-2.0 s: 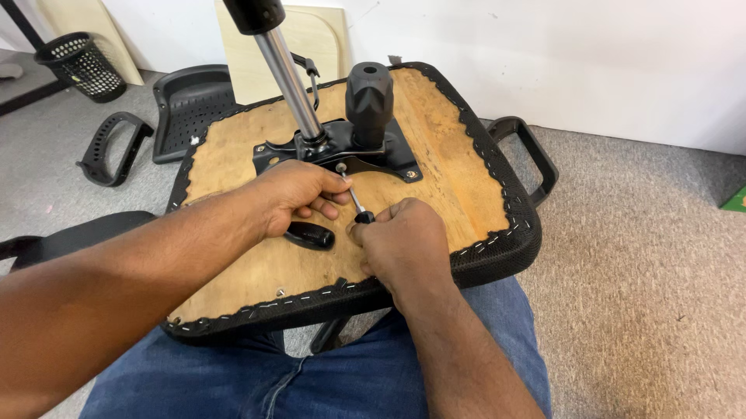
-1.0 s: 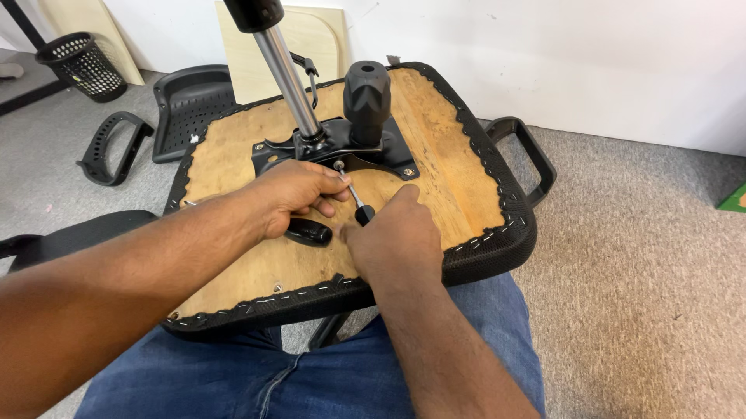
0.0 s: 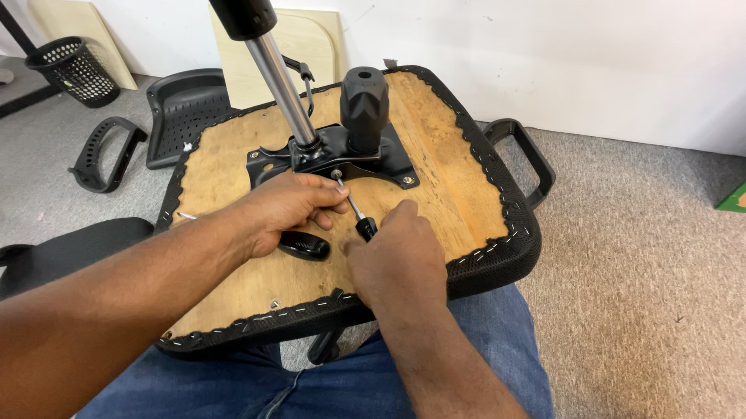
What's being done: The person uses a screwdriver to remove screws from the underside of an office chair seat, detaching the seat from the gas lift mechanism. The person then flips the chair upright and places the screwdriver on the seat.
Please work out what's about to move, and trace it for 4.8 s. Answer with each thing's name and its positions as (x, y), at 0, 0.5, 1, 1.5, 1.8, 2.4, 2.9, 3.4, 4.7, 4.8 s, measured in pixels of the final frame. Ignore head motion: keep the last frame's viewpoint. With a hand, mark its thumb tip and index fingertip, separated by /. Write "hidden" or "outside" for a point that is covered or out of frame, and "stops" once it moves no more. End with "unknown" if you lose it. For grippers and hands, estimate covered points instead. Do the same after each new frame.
black-handled screwdriver: (367, 228) (368, 227) (361, 229) (351, 222) (346, 222) (356, 226) (352, 221) (353, 223) (357, 229) (357, 232)
right hand: (344, 241)/(392, 230) (357, 237)/(388, 221) (347, 245)/(375, 250) (336, 229)/(348, 260) (312, 232)/(352, 239) (346, 253)/(368, 240) (329, 235)/(368, 239) (335, 243)/(364, 242) (339, 244)/(376, 243) (334, 241)/(380, 239)

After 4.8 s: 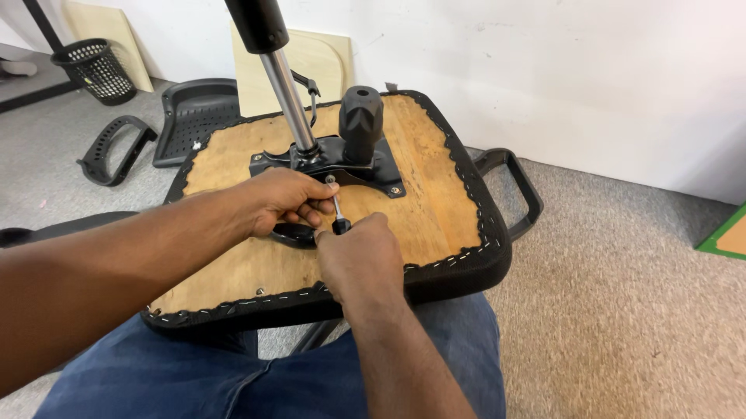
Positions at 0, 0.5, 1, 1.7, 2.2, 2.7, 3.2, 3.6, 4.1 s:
black-handled screwdriver: (342, 227) (341, 225) (339, 227) (334, 228) (329, 225) (328, 219) (327, 226) (326, 216) (328, 225)
right hand: (318, 229)/(360, 233) (336, 238)/(360, 232) (331, 233)/(348, 245) (319, 239)/(346, 243) (312, 228)/(332, 244) (318, 206)/(318, 243) (311, 240)/(327, 250) (328, 210)/(326, 238) (314, 227)/(345, 227)

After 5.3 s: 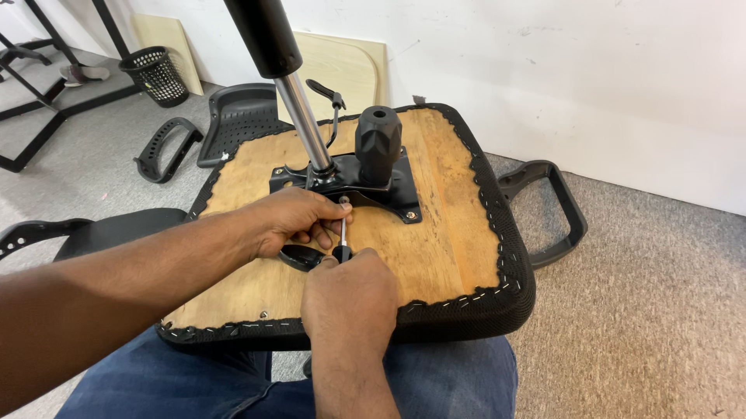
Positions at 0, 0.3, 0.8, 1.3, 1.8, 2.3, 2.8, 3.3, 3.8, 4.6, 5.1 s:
black-handled screwdriver: (342, 253) (340, 254) (340, 252) (340, 255) (347, 253) (347, 261) (341, 247) (361, 200) (327, 157) (313, 115) (309, 104)
left hand: (346, 209)/(347, 223) (347, 208)/(346, 222) (346, 206)/(344, 221) (347, 213)/(349, 229) (350, 209)/(350, 223) (347, 207)/(349, 220) (347, 207)/(346, 222) (327, 211)/(324, 197) (335, 207)/(329, 168) (335, 224)/(324, 158) (332, 222)/(330, 176)
right hand: (328, 261)/(342, 279) (325, 259)/(339, 278) (322, 257)/(342, 276) (336, 264)/(336, 280) (328, 256)/(330, 279) (332, 277)/(341, 288) (328, 264)/(364, 257) (340, 203)/(364, 182) (320, 160)/(334, 106) (311, 151)/(316, 86) (301, 161)/(313, 72)

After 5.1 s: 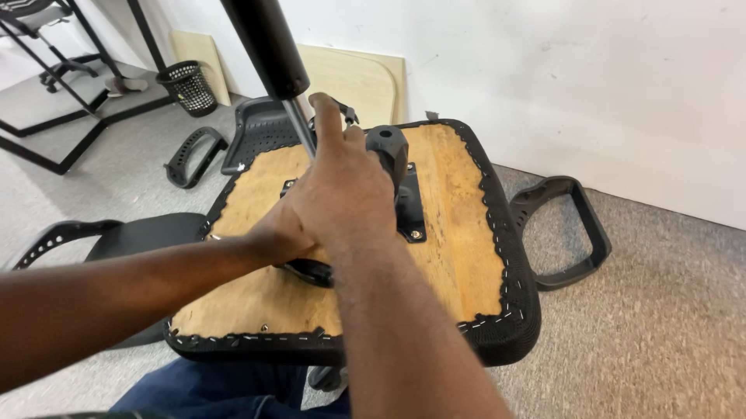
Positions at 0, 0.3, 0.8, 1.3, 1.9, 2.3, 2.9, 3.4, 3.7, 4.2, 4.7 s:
black-handled screwdriver: (317, 128) (326, 139) (327, 126) (323, 123) (336, 124) (344, 132) (328, 127) (330, 121) (331, 133) (318, 125) (316, 134)
left hand: (340, 235)/(338, 190) (334, 230)/(342, 192) (335, 231)/(346, 200) (347, 234)/(344, 180) (346, 233)/(351, 186) (346, 231)/(348, 180) (349, 232)/(352, 174) (347, 233)/(349, 184) (349, 235)/(350, 189) (350, 236)/(351, 184) (341, 236)/(347, 192)
right hand: (308, 181)/(321, 97) (329, 173)/(333, 100) (328, 156)/(334, 94) (329, 158)/(324, 87) (319, 139)/(346, 80) (329, 146)/(344, 78) (331, 150)/(333, 63) (317, 125)/(346, 76) (317, 144)/(339, 99) (302, 135)/(307, 53) (324, 163)/(327, 95)

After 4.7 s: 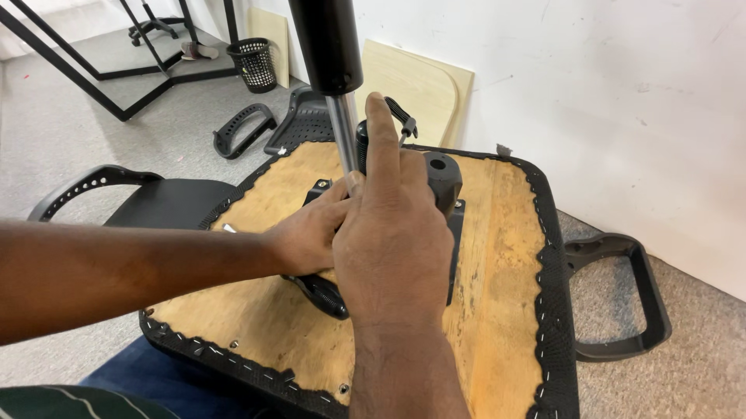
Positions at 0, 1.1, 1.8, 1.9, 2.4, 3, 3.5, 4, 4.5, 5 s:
black-handled screwdriver: (362, 149) (376, 144) (361, 150) (359, 151) (350, 154) (348, 148) (380, 152) (368, 153) (364, 153) (359, 150)
left hand: (366, 259)/(383, 210) (363, 257)/(384, 193) (367, 264)/(387, 216) (365, 262)/(373, 177) (359, 261)/(378, 204) (373, 254)/(382, 212) (369, 257)/(379, 204) (370, 264)/(388, 202) (359, 267)/(382, 209) (367, 252)/(384, 201)
right hand: (365, 184)/(386, 105) (355, 159)/(388, 61) (346, 167)/(365, 98) (347, 169)/(375, 89) (330, 170)/(365, 78) (346, 168)/(347, 104) (371, 165)/(386, 89) (348, 157)/(366, 84) (340, 156)/(372, 86) (354, 156)/(370, 67)

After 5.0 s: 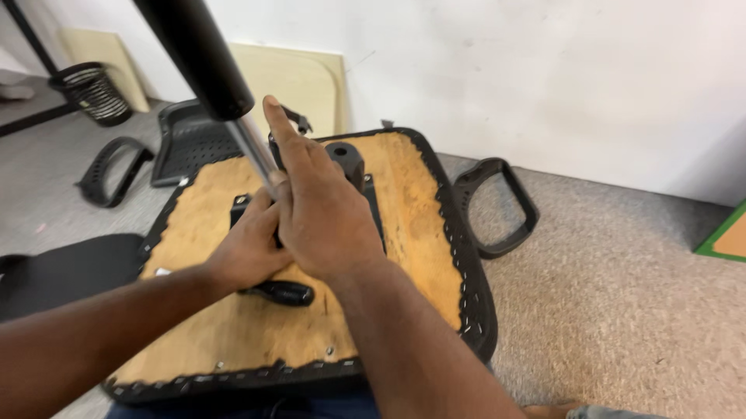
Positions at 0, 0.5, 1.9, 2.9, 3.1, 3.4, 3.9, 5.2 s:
black-handled screwdriver: (277, 157) hidden (279, 177) (235, 245) (228, 268) (228, 298) (237, 311) (322, 303)
left hand: (310, 248)/(309, 198) (313, 260)/(307, 203) (301, 249)/(300, 211) (314, 260)/(292, 242) (320, 256)/(288, 235) stops
right hand: (275, 164)/(264, 84) (274, 190)/(251, 113) (272, 199)/(280, 111) (168, 281)/(225, 267) (148, 293)/(214, 295) (155, 341)/(214, 338) (178, 374)/(204, 327) (305, 339)/(337, 313)

